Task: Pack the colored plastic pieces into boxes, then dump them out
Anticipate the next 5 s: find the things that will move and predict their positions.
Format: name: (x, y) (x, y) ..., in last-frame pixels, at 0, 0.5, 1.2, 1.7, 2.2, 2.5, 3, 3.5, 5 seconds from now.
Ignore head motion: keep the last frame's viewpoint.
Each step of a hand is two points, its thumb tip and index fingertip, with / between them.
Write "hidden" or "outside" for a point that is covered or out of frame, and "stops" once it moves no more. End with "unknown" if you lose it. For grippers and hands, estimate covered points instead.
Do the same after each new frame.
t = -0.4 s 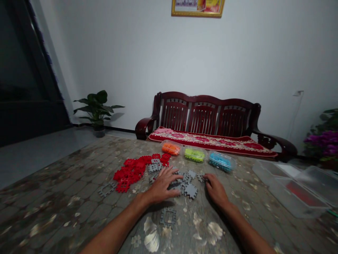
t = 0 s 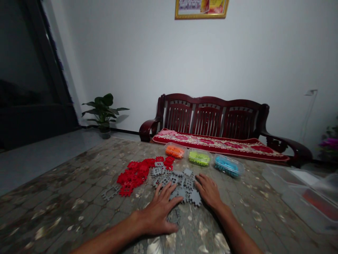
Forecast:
gray plastic pieces: (180, 186) (186, 183) (180, 183) (179, 184) (184, 180) (181, 182) (170, 182) (165, 182) (180, 178)
left hand: (175, 234)/(184, 199) (178, 177)/(183, 171) (159, 174)/(161, 174) (146, 173)/(158, 167) (178, 190)/(183, 179) (163, 183)/(167, 180) (140, 172)/(147, 163) (138, 171)/(140, 167) (167, 183)/(175, 175)
right hand: (197, 182)/(195, 177) (201, 179)/(197, 177) (197, 182)/(195, 175) (199, 180)/(196, 175) (197, 180)/(195, 174) (198, 180)/(195, 175) (199, 179)/(196, 175) (199, 180)/(197, 176) (226, 169)/(224, 165)

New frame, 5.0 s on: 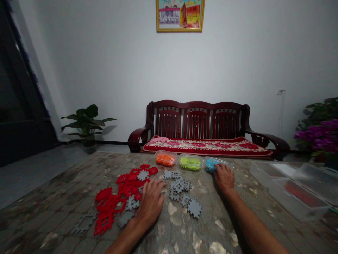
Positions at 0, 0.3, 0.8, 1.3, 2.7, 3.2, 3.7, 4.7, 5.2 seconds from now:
gray plastic pieces: (166, 190) (160, 193) (154, 201) stops
clear clamshell box for blue pieces: (217, 165) (217, 166) (222, 181) (221, 180) (202, 187) (198, 186) (197, 185) (196, 188) (176, 178)
blue plastic pieces: (214, 165) (214, 167) (222, 182) (221, 180) (202, 186) (198, 185) (196, 185) (196, 189) (174, 192)
left hand: (158, 195)/(166, 186) (172, 211)/(180, 204) (169, 209)/(178, 205) (169, 209)/(178, 204) (198, 223)/(208, 202) (195, 215)/(205, 199) (195, 206)/(203, 197) (179, 176)/(182, 175) (160, 174)/(164, 171)
right hand: (217, 171)/(215, 167) (220, 171)/(218, 172) (237, 187)/(228, 178) (230, 191)/(224, 183) (210, 196)/(205, 196) (210, 193)/(205, 192) (208, 193)/(202, 193) (215, 189)/(212, 181) (183, 183)/(182, 173)

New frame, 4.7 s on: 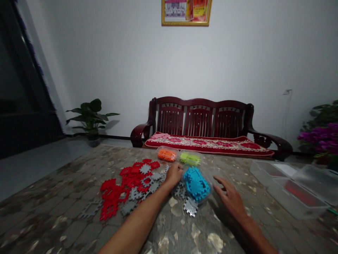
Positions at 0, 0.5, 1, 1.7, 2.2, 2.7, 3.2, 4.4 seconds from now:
gray plastic pieces: (153, 185) (153, 185) (153, 185) (133, 196) (132, 192) (126, 194) stops
clear clamshell box for blue pieces: (196, 183) (178, 173) (170, 168) (193, 174) (208, 177) (207, 184) (205, 179) (210, 184)
blue plastic pieces: (196, 184) (174, 186) (167, 185) (170, 182) (168, 179) (166, 179) (161, 178) (161, 178)
left hand: (180, 171)/(183, 170) (161, 169)/(165, 166) (177, 221)/(177, 195) (170, 194)/(169, 180) (163, 188)/(162, 178) (159, 194)/(164, 188) (189, 211)/(194, 200) (192, 186)/(196, 182)
right hand: (215, 185)/(212, 177) (184, 178)/(183, 169) (175, 169)/(177, 160) unknown

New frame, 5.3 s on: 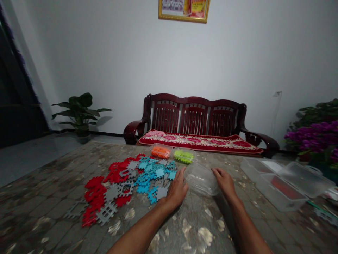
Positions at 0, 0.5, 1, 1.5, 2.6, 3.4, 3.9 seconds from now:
clear clamshell box for blue pieces: (201, 181) (201, 183) (199, 183) (197, 178) (192, 178) (261, 218) (238, 208)
left hand: (184, 185)/(186, 168) (187, 185)/(188, 170) (190, 188)/(192, 175) (186, 186)/(188, 170) (188, 182)/(189, 172) (162, 189)/(170, 183) (162, 190)/(169, 185)
right hand: (213, 169)/(210, 172) (214, 165)/(212, 164) (209, 178)/(213, 186) (218, 170)/(217, 162) (195, 186)/(193, 170) (263, 225)/(252, 205) (262, 220)/(251, 196)

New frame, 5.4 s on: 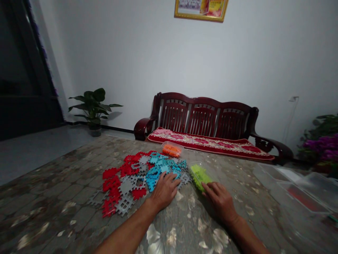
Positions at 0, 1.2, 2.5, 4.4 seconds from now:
clear box of lime green pieces: (201, 177) (203, 177) (202, 179) (193, 175)
left hand: (175, 187)/(181, 183) (203, 188)/(193, 168) (196, 186)/(199, 180) (187, 187)/(190, 186)
right hand: (205, 191)/(201, 185) (207, 187)/(203, 183) (208, 185)/(203, 183) (197, 174)/(197, 172)

